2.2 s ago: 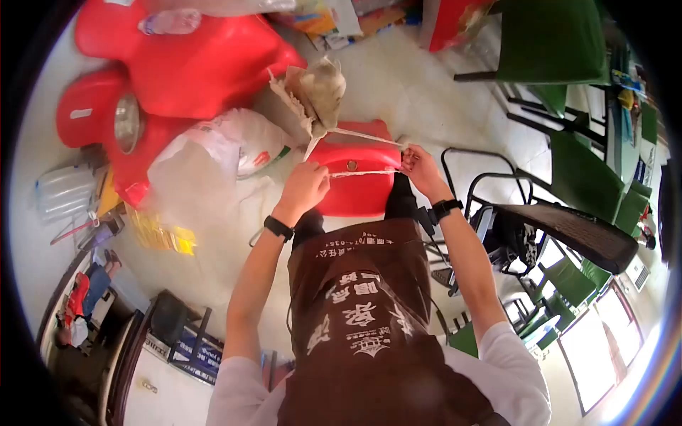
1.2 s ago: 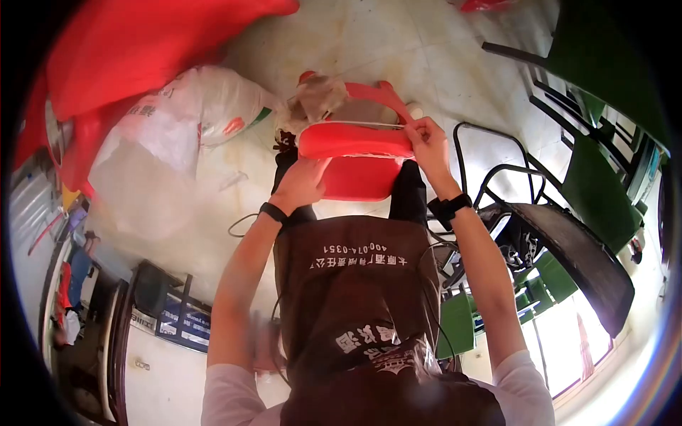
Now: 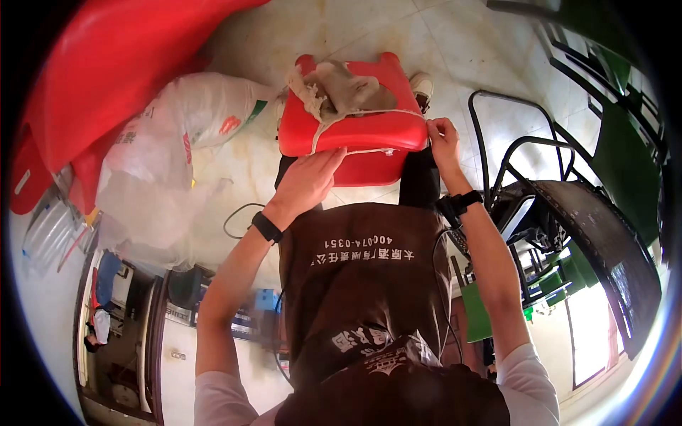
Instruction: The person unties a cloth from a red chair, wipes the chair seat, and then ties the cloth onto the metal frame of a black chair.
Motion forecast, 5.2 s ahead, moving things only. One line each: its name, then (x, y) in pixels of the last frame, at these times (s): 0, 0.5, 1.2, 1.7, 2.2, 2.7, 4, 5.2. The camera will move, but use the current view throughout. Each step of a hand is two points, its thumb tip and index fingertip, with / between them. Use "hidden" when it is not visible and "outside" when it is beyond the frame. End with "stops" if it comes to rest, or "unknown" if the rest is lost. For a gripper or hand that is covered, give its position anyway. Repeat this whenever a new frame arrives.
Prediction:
frayed beige cloth: (341, 91) (340, 90) (337, 84) (340, 86) (345, 88) (356, 89) (359, 88) (594, 308)
left hand: (329, 170)/(343, 145) (313, 170)/(320, 154) (283, 154)/(278, 150) (281, 152)/(278, 147) (287, 151)/(285, 150) (288, 151)/(286, 149) (281, 143)/(280, 138) (450, 309)/(457, 286)
right hand: (428, 119)/(428, 120) (385, 116)/(384, 108) (427, 135)/(429, 124) (411, 153)/(409, 153) (421, 149)/(413, 155) (423, 147)/(420, 150) (417, 150)/(413, 155) outside

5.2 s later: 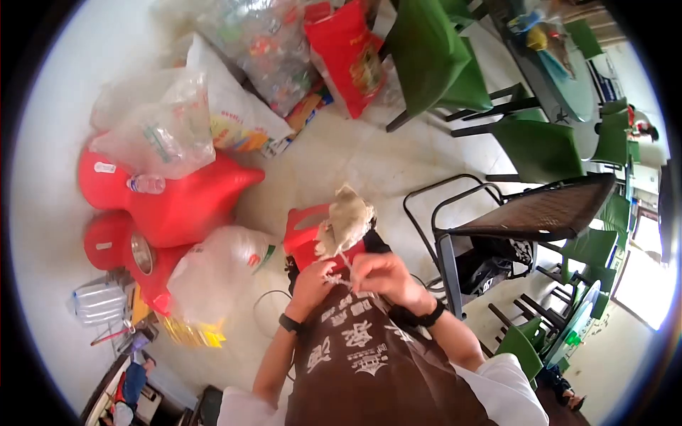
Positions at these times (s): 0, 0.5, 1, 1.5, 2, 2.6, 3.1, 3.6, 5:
frayed beige cloth: (345, 222) (250, 280) (216, 322) (299, 288) (295, 327) (291, 348) (353, 378) (329, 334) (335, 241)
left hand: (337, 272)/(332, 259) (255, 302)/(254, 295) (239, 327)/(237, 320) (305, 324)/(303, 318) (291, 334)/(289, 327) (300, 356)/(299, 348) (341, 380)/(337, 376) (327, 358)/(326, 356) (334, 251)/(329, 238)
right hand: (361, 282)/(356, 280) (324, 319)/(305, 257) (252, 348)/(237, 296) (363, 315)/(354, 269) (349, 340)/(352, 309) (356, 373)/(349, 361) (397, 373)/(394, 358) (386, 358)/(379, 348) (336, 253)/(338, 242)

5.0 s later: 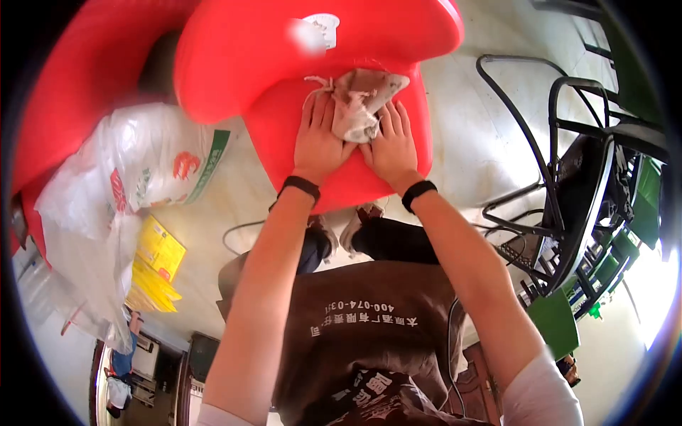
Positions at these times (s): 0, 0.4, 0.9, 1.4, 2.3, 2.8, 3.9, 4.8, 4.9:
frayed beige cloth: (360, 102) (361, 101) (363, 111) (371, 169) (341, 165) (326, 121) (374, 171) (374, 169) (364, 160)
left hand: (358, 130)/(346, 94) (359, 130)/(347, 93) (356, 131)/(354, 100) (361, 191)/(360, 165) (346, 210)/(342, 175) (338, 182)/(332, 152) (327, 177)/(333, 149) (305, 149)/(299, 121) (305, 148)/(299, 121)
right hand: (362, 136)/(368, 107) (361, 133)/(367, 103) (372, 139)/(379, 119) (381, 192)/(391, 166) (347, 198)/(354, 171) (334, 159)/(343, 122) (431, 201)/(436, 196) (490, 206)/(483, 207) (447, 194)/(444, 191)

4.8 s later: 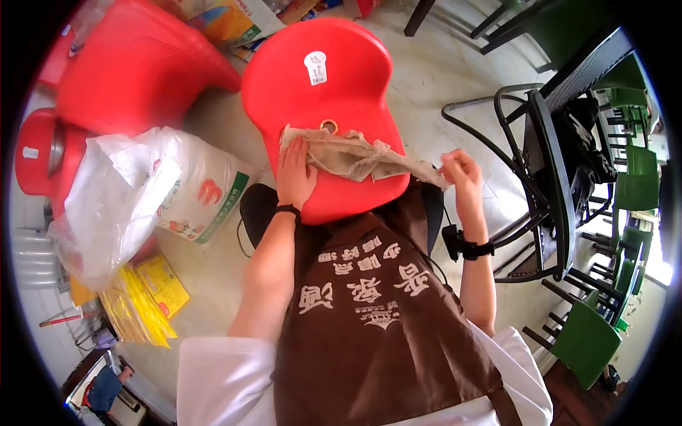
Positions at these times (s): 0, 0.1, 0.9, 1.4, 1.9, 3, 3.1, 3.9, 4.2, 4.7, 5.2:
frayed beige cloth: (356, 157) (349, 154) (358, 164) (404, 196) (330, 108) (318, 76) (319, 76) (308, 96) (307, 103) (299, 103) (285, 116)
left hand: (309, 162)/(305, 138) (309, 161)/(305, 138) (316, 171)/(315, 153) (306, 181)/(300, 199) (225, 45)/(226, 56) (269, 23)/(268, 43) (270, 22)/(268, 43) (270, 21)/(268, 41) (271, 24)/(270, 44) (243, 67)/(258, 79) (236, 87)/(230, 78)
right hand: (443, 155)/(440, 161) (410, 158)/(410, 164) (436, 171)/(431, 173) (510, 186)/(501, 174) (415, 3)/outside (379, 34)/(374, 40) (383, 36)/(377, 41) (364, 80)/(357, 69) (367, 96)/(365, 83) (365, 81)/(363, 69) (326, 76)/(321, 66)

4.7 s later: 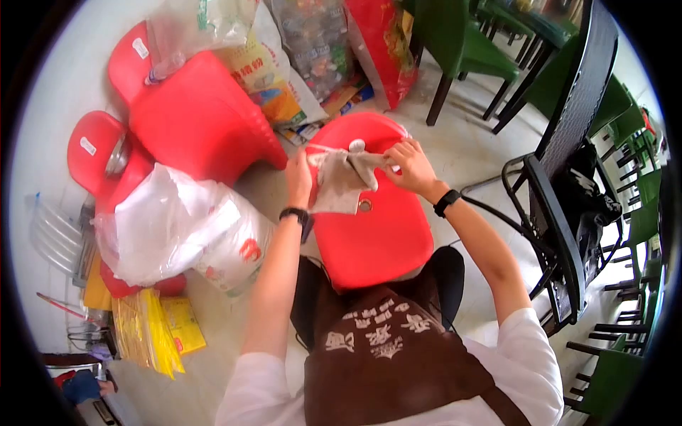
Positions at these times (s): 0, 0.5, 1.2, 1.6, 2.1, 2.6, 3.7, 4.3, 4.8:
frayed beige cloth: (341, 179) (331, 187) (333, 191) (346, 172) (354, 173) (351, 175) (371, 186) (363, 196) (373, 218)
left hand: (301, 145)/(310, 157) (294, 159)/(289, 152) (316, 180)/(312, 181) (309, 166)/(303, 167) (311, 163)/(302, 167) (314, 166)/(300, 173) (347, 190)/(350, 173) (375, 208)/(371, 208) (381, 240)/(377, 225)
right hand: (391, 164)/(389, 154) (363, 158)/(359, 151) (391, 161)/(387, 152) (403, 137)/(406, 133) (408, 142)/(414, 139) (401, 150)/(406, 143) (395, 164)/(395, 158) (387, 182)/(393, 180) (395, 206)/(402, 201)

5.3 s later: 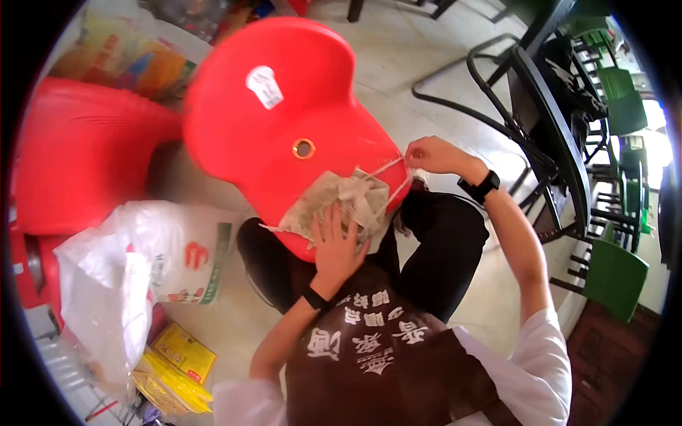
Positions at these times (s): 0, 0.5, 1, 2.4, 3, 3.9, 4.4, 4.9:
frayed beige cloth: (341, 204) (360, 200) (500, 198) (541, 231) (530, 227) (522, 239) (558, 238) (538, 180)
left hand: (368, 239)/(353, 216) (363, 231)/(358, 210) (503, 217)/(500, 206) (530, 222)/(530, 216) (532, 222)/(533, 218) (525, 250)/(528, 245) (535, 242)/(542, 235) (521, 195)/(523, 183)
right hand: (409, 167)/(411, 158) (416, 196)/(410, 193) (495, 213)/(491, 202) (551, 249)/(560, 246) (537, 255)/(542, 251) (517, 249)/(522, 243) (543, 242)/(566, 247) (534, 180)/(552, 176)

